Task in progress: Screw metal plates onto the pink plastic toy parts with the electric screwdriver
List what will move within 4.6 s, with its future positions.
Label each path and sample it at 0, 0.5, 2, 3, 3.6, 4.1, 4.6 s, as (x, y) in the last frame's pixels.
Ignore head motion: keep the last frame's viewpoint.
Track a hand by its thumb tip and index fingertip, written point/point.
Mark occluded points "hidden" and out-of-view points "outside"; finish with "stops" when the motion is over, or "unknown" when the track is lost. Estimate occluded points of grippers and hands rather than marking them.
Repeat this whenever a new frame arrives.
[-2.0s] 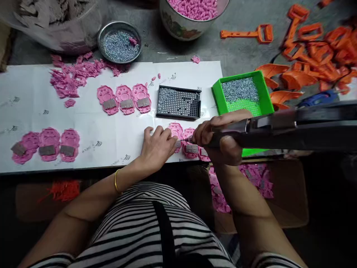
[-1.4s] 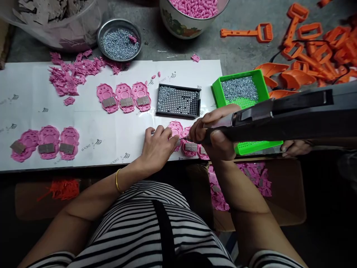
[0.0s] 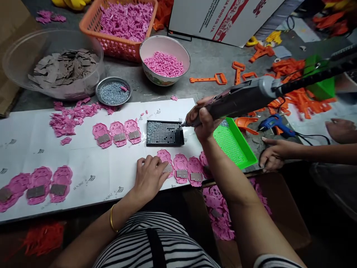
grey electric screwdriver: (237, 100) (230, 100) hidden (252, 120) (236, 117) (227, 137) (220, 182)

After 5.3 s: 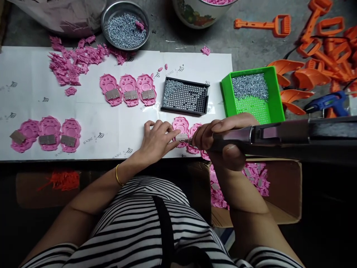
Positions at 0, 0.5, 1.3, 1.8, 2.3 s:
grey electric screwdriver: (284, 138) (295, 140) outside (345, 53) (326, 101)
right hand: (226, 151)/(219, 136) (205, 154)/(208, 144) (268, 81)/(266, 72) (248, 77)/(246, 72) (281, 115)/(267, 89)

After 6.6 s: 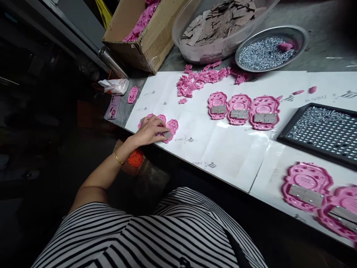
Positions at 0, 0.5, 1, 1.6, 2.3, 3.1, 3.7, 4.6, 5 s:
pink toy part with metal plate: (170, 131) (183, 139) (281, 166) (284, 167) (281, 165) (283, 165) stops
left hand: (166, 139)/(169, 132) (182, 148)/(183, 141) (274, 177)/(269, 167) (276, 179)/(275, 170) (277, 179)/(274, 170) (276, 177)/(281, 169) (279, 178)/(281, 169) (283, 180)/(276, 172) (280, 179)/(274, 173)

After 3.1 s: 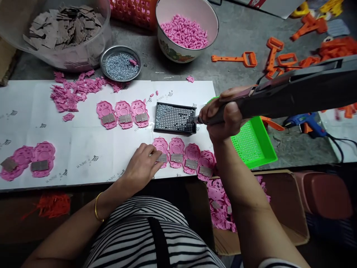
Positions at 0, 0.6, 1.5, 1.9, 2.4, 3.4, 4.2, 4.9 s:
grey electric screwdriver: (284, 95) (269, 110) (229, 164) (229, 163) (257, 165) (261, 114) (272, 122) (240, 191)
left hand: (161, 162)/(162, 155) (163, 162)/(162, 155) (164, 162)/(162, 158) (163, 162)/(161, 159) (161, 162)/(162, 157) (162, 161)/(162, 155) (162, 161)/(162, 153) (173, 170)/(175, 171)
right hand: (228, 103)/(225, 98) (230, 113)/(228, 103) (192, 172)/(188, 157) (179, 174)/(189, 168) (246, 171)/(229, 157) (223, 115)/(221, 110) (243, 121)/(237, 115) (248, 217)/(222, 180)

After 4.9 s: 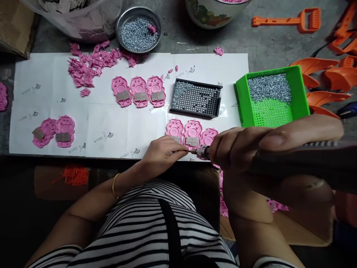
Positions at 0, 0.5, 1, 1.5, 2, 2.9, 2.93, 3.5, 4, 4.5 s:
grey electric screwdriver: (304, 162) (292, 166) (275, 158) (261, 152) (253, 144) (246, 146) (246, 146) (254, 142) outside outside
left hand: (188, 151)/(189, 153) (184, 150)/(188, 149) (184, 152)/(187, 142) (175, 144)/(176, 136) (178, 146)/(176, 137) (178, 145)/(176, 137) (178, 145)/(176, 137) (176, 144)/(175, 143) (176, 144)/(176, 136) (177, 144)/(176, 133)

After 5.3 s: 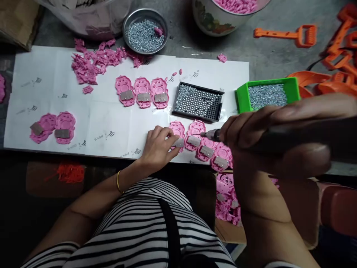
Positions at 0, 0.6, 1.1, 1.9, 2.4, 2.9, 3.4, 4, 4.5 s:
grey electric screwdriver: (302, 119) (251, 152) (303, 120) outside outside (308, 118) (246, 141) (243, 136) (243, 136)

